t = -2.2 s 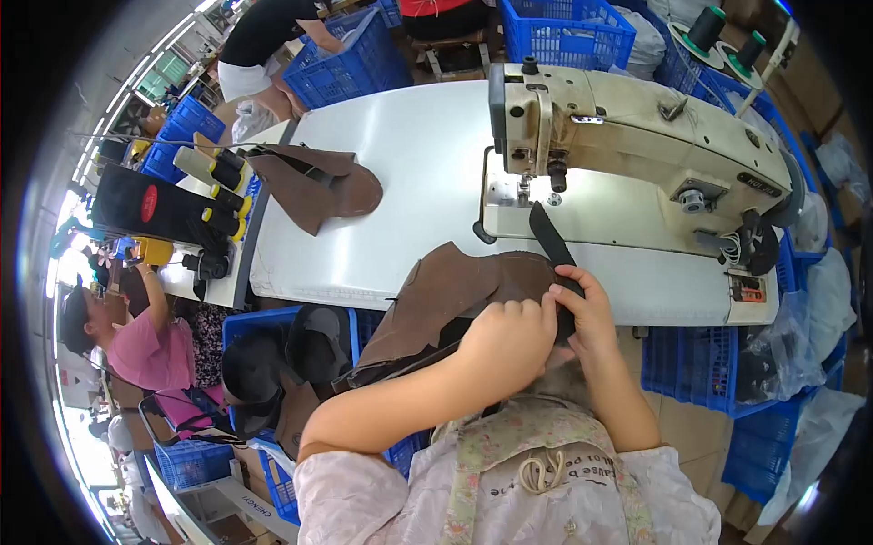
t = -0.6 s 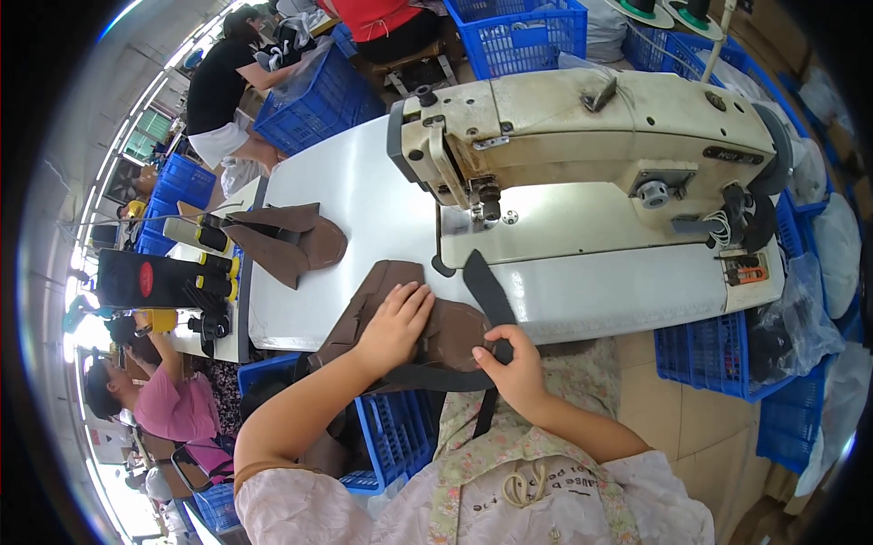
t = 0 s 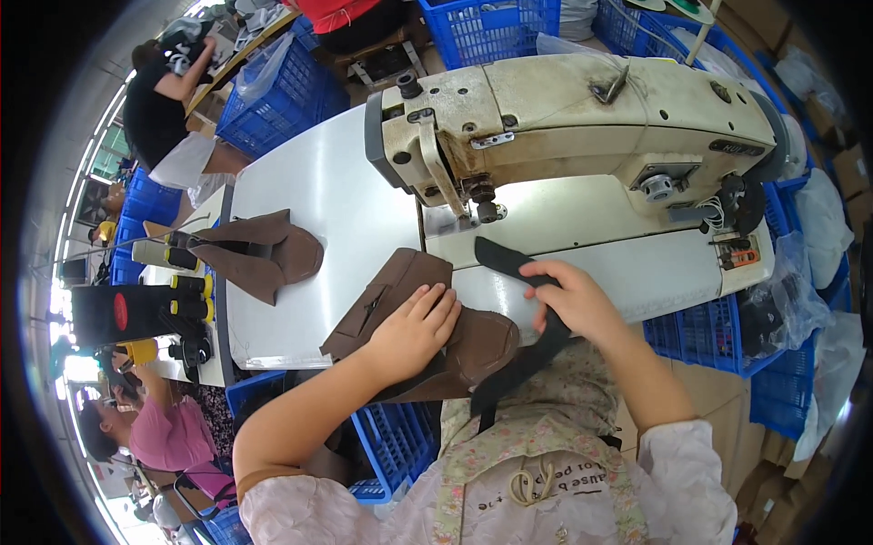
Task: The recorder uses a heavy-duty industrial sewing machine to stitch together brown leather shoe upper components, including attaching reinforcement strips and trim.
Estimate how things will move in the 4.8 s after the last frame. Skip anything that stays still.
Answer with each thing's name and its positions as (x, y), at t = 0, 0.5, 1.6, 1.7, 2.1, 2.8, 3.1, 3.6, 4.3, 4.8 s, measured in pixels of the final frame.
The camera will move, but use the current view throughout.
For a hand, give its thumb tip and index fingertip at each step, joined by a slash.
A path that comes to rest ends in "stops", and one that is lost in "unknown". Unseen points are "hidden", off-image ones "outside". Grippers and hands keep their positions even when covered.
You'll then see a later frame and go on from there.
brown leather boot upper: (423, 341) (433, 334) (451, 324) (452, 325) (433, 315) (436, 306) (438, 305) (438, 304) (439, 308) (441, 292)
curved black trim strip: (554, 324) (543, 315) (551, 349) (551, 353) (535, 286) (569, 293) (567, 294) (483, 247) (477, 244) (469, 229)
left hand: (436, 337)/(455, 302) (447, 328)/(466, 290) (459, 303)/(479, 259) (460, 303)/(481, 258) (468, 301)/(482, 259) (459, 297)/(471, 259) (460, 297)/(466, 260) (460, 305)/(468, 256) (463, 308)/(472, 256) (461, 286)/(470, 239)
right hand: (539, 293)/(524, 274) (507, 272)/(497, 262) (524, 303)/(535, 301) (521, 300)/(529, 297) (490, 315)/(491, 286) (483, 315)/(489, 272) (476, 303)/(489, 262) (477, 305)/(487, 260) (477, 305)/(488, 266) (477, 285)/(492, 257)

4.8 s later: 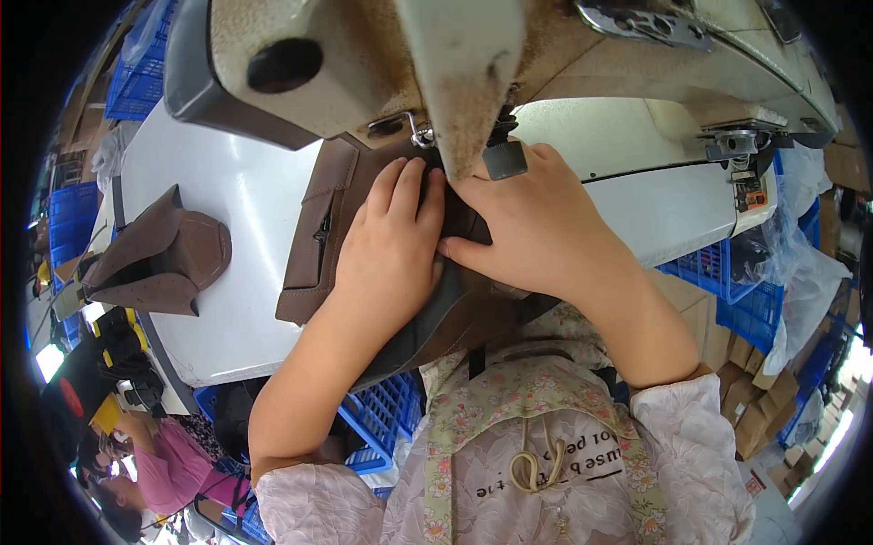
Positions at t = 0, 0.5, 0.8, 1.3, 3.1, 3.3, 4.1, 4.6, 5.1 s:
brown leather boot upper: (402, 259) (403, 261) (403, 266) (402, 267) (401, 260) (398, 261) (419, 258) stops
curved black trim strip: (431, 158) (538, 304) (536, 308) (443, 152) (535, 291) (537, 292) (532, 293) (573, 199) (542, 284)
left hand: (428, 240)/(433, 172) (433, 238)/(434, 176) (432, 236)/(435, 179) (435, 232)/(437, 178) (425, 223)/(428, 160) (426, 224)/(429, 161) (417, 224)/(432, 171) (413, 221)/(426, 157) (402, 233)/(421, 171)
right hand: (455, 243)/(471, 198) (458, 243)/(476, 198) (461, 242)/(455, 173) (460, 243)/(476, 202) (454, 228)/(455, 165) (451, 231)/(457, 171) (446, 227)/(452, 170) (442, 231)/(457, 182) (455, 245)/(458, 182)

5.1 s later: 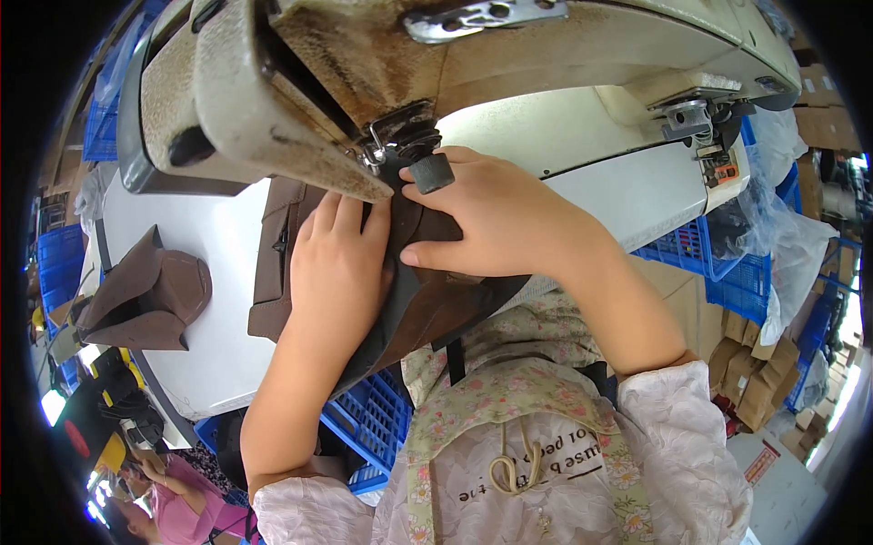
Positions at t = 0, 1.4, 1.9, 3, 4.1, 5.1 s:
brown leather boot upper: (385, 272) (354, 243) (306, 213) (296, 212) (286, 192) (293, 202)
curved black trim strip: (507, 286) (471, 276) (484, 245) (453, 270) (428, 252) (423, 246)
left hand: (369, 251)/(379, 189) (342, 215)/(365, 173) (403, 232)/(377, 200) (380, 230)/(388, 180) (369, 240)/(376, 190) (365, 255)/(387, 208)
right hand: (417, 257)/(416, 196) (410, 232)/(413, 183) (423, 201)/(416, 166) (432, 226)/(419, 182) (432, 235)/(413, 198) (449, 258)/(431, 241)

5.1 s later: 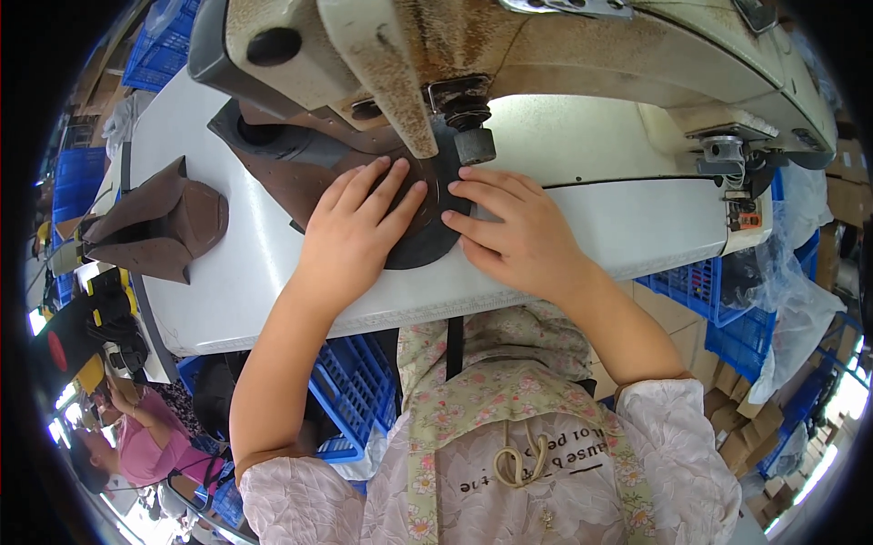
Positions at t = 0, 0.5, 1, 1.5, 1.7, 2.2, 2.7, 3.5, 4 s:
curved black trim strip: (445, 225) (443, 221) (448, 210) (449, 212) (450, 211) (447, 211) (446, 204) stops
left hand: (386, 223)/(418, 181) (389, 225)/(417, 182) (385, 224)/(417, 180) (371, 223)/(416, 180) (376, 222)/(417, 179) (385, 226)/(419, 183) (389, 228)/(418, 186) (389, 233)/(421, 201) (384, 224)/(417, 196)
right hand: (468, 242)/(454, 222) (458, 251)/(446, 238) (462, 250)/(449, 239) (468, 252)/(448, 239) (465, 253)/(449, 238) (461, 255)/(447, 239) (463, 256)/(442, 236) (463, 259)/(446, 240) (464, 253)/(441, 232)

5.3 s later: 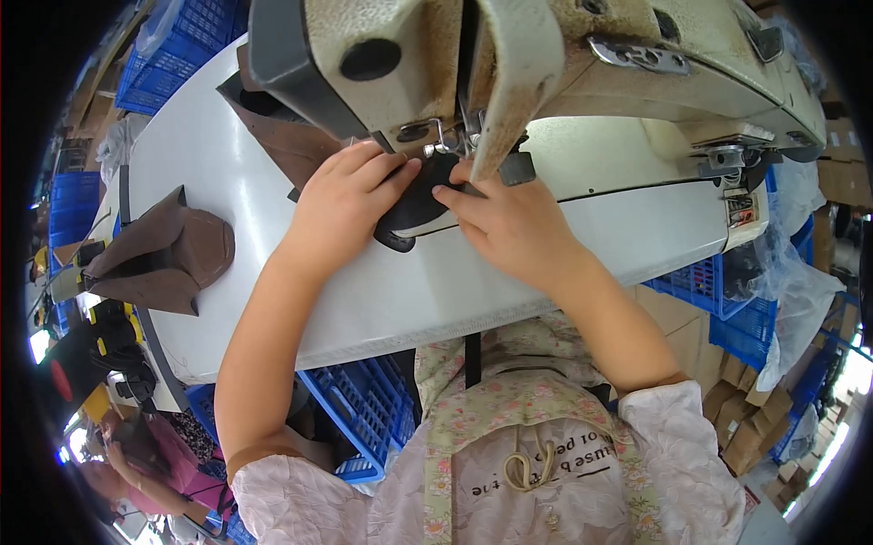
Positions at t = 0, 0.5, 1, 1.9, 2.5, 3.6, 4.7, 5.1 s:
brown leather boot upper: (307, 140) (302, 148) (289, 166) (270, 189) (256, 188) (268, 190) (281, 227) (280, 225)
curved black trim strip: (434, 180) (430, 182) (431, 184) (408, 208) (401, 202) (409, 200) (433, 186) (422, 209)
left hand: (380, 199)/(409, 169) (372, 201)/(407, 176) (386, 195)/(410, 177) (367, 207)/(402, 171) (350, 214)/(390, 172) (357, 214)/(388, 171) (391, 205)/(394, 164) (368, 273)/(382, 194)
right hand: (462, 219)/(447, 197) (465, 213)/(453, 190) (476, 203)/(468, 190) (428, 234)/(418, 216) (427, 243)/(411, 213) (435, 242)/(425, 215) (449, 215)/(448, 204) (452, 213)/(455, 207)

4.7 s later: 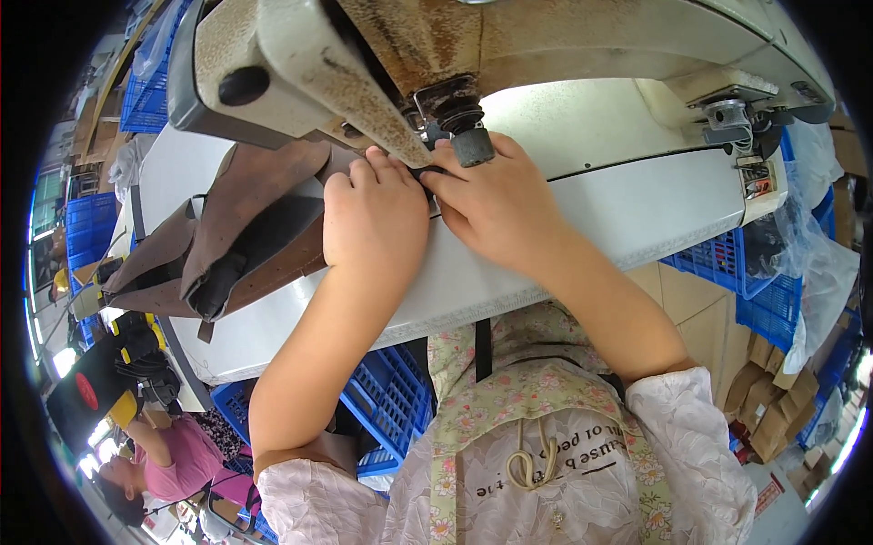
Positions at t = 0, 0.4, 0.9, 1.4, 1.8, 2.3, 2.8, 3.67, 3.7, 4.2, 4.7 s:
brown leather boot upper: (280, 229) (276, 227) (283, 215) (256, 213) (262, 233) (277, 233) (283, 231) (281, 240) (280, 240) (289, 243) (298, 244)
curved black trim strip: (426, 174) (415, 198) (415, 196) (422, 173) (421, 172) (411, 186) (410, 194) (407, 199) (407, 198) (413, 193) (420, 194)
left hand: (386, 198)/(386, 156) (366, 266)/(371, 187) (334, 248)/(366, 189) (323, 250)/(358, 193) (350, 264)/(368, 209) (360, 262)/(366, 225) (373, 268)/(370, 246) (369, 277)/(367, 254) (370, 277)/(367, 254) (381, 273)/(376, 257) (395, 269)/(389, 256)
right hand: (443, 202)/(441, 191) (446, 200)/(448, 194) (446, 197)/(435, 181) (399, 248)/(397, 214) (386, 256)/(392, 231) (423, 242)/(416, 220) (431, 244)/(419, 218) (428, 244)/(418, 219) (427, 244)/(417, 219) (428, 247)/(424, 223) (436, 245)/(433, 222)

